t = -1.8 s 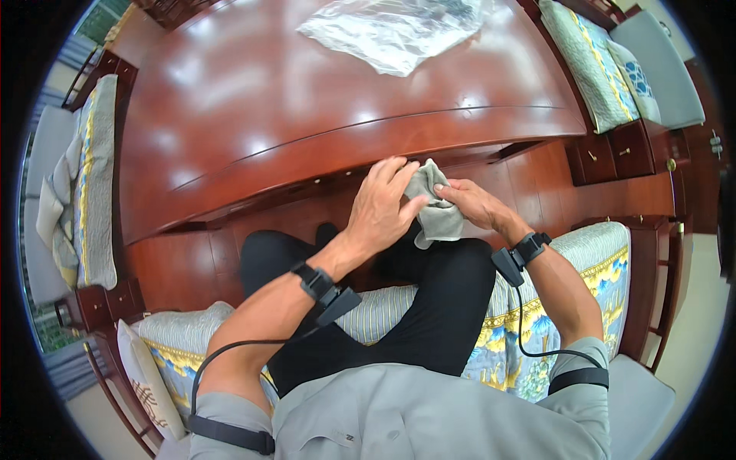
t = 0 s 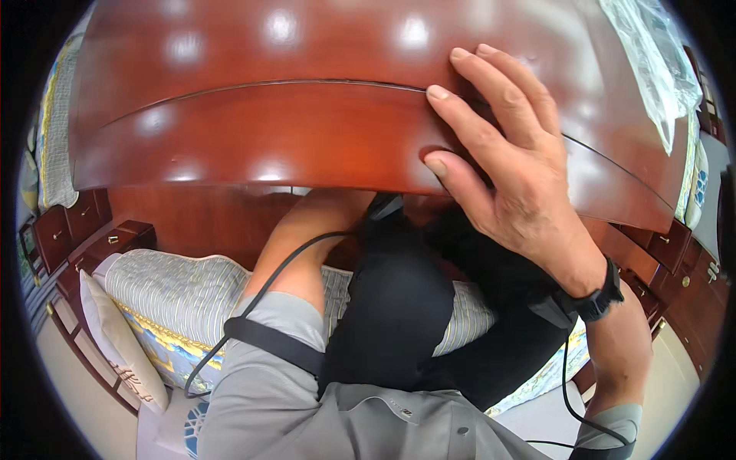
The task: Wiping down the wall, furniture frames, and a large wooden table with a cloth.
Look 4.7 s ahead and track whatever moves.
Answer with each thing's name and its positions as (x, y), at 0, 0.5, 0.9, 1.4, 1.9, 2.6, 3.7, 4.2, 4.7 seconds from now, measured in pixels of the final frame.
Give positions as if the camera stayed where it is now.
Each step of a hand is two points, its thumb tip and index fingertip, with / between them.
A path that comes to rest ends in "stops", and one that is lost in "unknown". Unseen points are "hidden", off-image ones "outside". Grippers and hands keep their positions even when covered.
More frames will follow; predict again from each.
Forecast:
grey-green cleaning cloth: hidden hidden hidden hidden hidden hidden hidden (211, 155) (160, 161)
right hand: (440, 151)/(435, 94) (457, 141)/(447, 89) (474, 136)/(457, 91) (473, 136)/(450, 92) (450, 144)/(448, 93) (454, 141)/(437, 92) (447, 139)/(437, 95) (435, 128)/(432, 86) (434, 128)/(433, 84)

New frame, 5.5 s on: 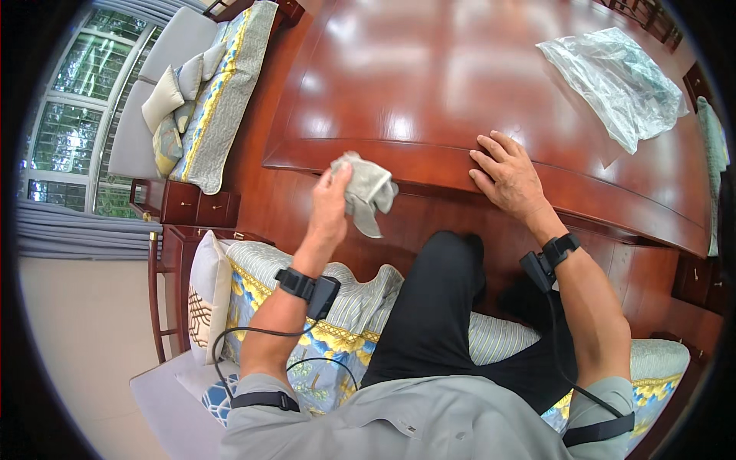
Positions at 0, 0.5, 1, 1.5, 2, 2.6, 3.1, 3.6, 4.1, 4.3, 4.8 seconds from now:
grey-green cleaning cloth: (367, 190) (387, 128) (395, 108) (318, 128) (295, 138) (304, 138) (299, 161) (348, 179) (319, 178) (315, 180) (347, 193)
left hand: (346, 164)/(354, 163) (421, 142)/(413, 115) (423, 123)/(415, 92) (340, 133)/(325, 113) (318, 133)/(300, 120) (324, 130)/(304, 119) (307, 164)/(296, 157) (329, 165)/(337, 158) (301, 177)/(310, 169) (294, 174)/(303, 166) (331, 191)/(340, 181)
right hand: (476, 172)/(476, 152) (475, 174)/(476, 154) (476, 175)/(477, 155) (472, 175)/(476, 157) (475, 175)/(478, 155) (492, 171)/(491, 151) (504, 165)/(500, 145) (504, 166)/(502, 143) (379, 151)/(373, 126) (344, 148)/(339, 123) (342, 156)/(336, 132)

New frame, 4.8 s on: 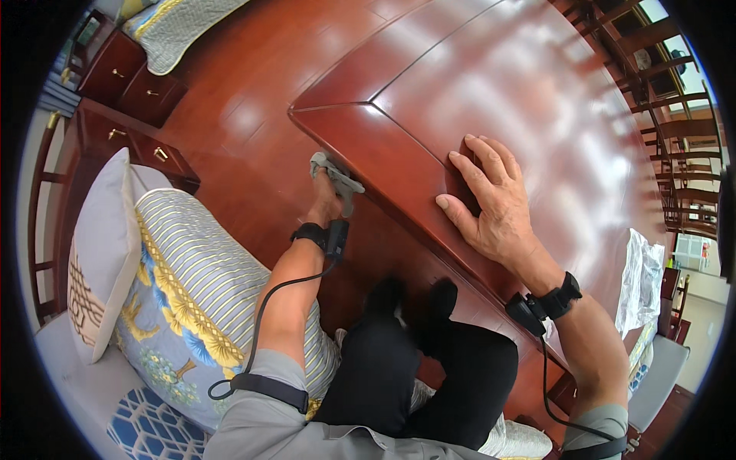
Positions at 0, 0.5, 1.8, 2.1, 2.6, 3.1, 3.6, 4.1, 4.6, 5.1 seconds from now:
grey-green cleaning cloth: (339, 179) (338, 178) (377, 20) (413, 62) (461, 95) (461, 95) (452, 78) (579, 135) (600, 203) (530, 208)
left hand: (321, 165)/(337, 157) (317, 161)/(331, 156) (376, 32)/(369, 29) (444, 105)/(445, 82) (386, 103)/(385, 66) (386, 95)/(374, 60) (381, 86)/(359, 59) (383, 91)/(356, 64) (384, 92)/(359, 66) (392, 91)/(370, 66)
right hand: (444, 199)/(457, 158) (441, 200)/(455, 158) (430, 192)/(445, 158) (429, 186)/(452, 148) (428, 177)/(449, 141) (438, 177)/(457, 144) (413, 115)/(422, 80) (566, 148)/(576, 138) (590, 217)/(601, 208) (512, 238)/(525, 221)

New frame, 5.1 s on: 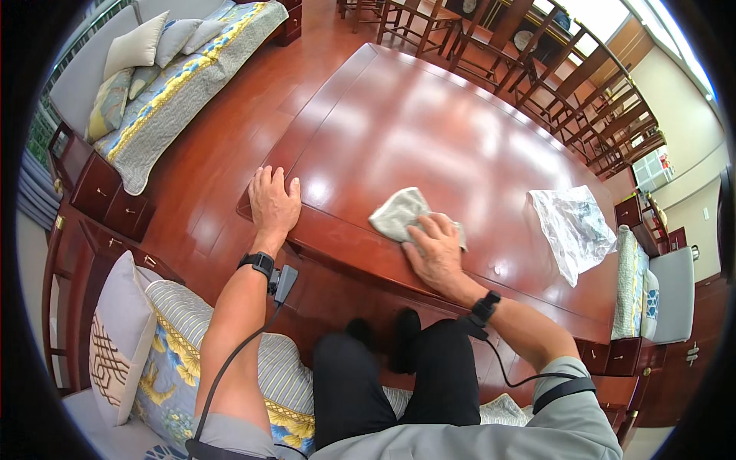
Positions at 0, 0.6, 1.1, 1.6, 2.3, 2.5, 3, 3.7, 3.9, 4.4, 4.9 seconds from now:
grey-green cleaning cloth: (409, 219) (365, 240) (501, 251) (481, 178) (354, 126) (347, 127) (346, 96) (358, 101) (359, 103) (351, 98) (358, 92)
left hand: (294, 181)/(277, 168) (286, 180)/(270, 168) (289, 177)/(273, 166) (293, 184)/(273, 169) (314, 188)/(306, 158) (312, 194)/(304, 163) (328, 207)/(318, 178) (330, 228)/(335, 202) (299, 216)/(318, 207) (312, 152)/(311, 148) (289, 156)/(283, 155)
right hand: (407, 245)/(411, 229) (360, 275)/(360, 257) (498, 275)/(506, 259) (478, 190)/(486, 179) (348, 146)/(349, 131) (346, 144)/(344, 129) (345, 104)/(344, 94) (361, 109)/(358, 97) (363, 111)/(360, 97) (350, 111)/(351, 96) (348, 107)/(357, 95)

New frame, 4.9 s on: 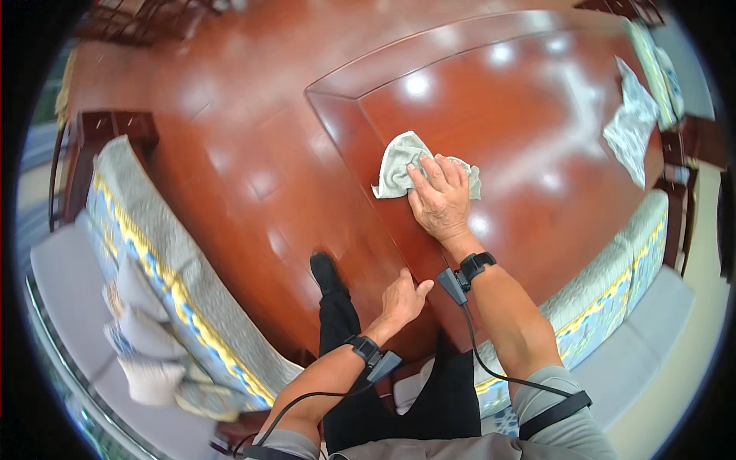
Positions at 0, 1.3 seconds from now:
left hand: (425, 280)/(408, 274) (376, 79)/(366, 59)

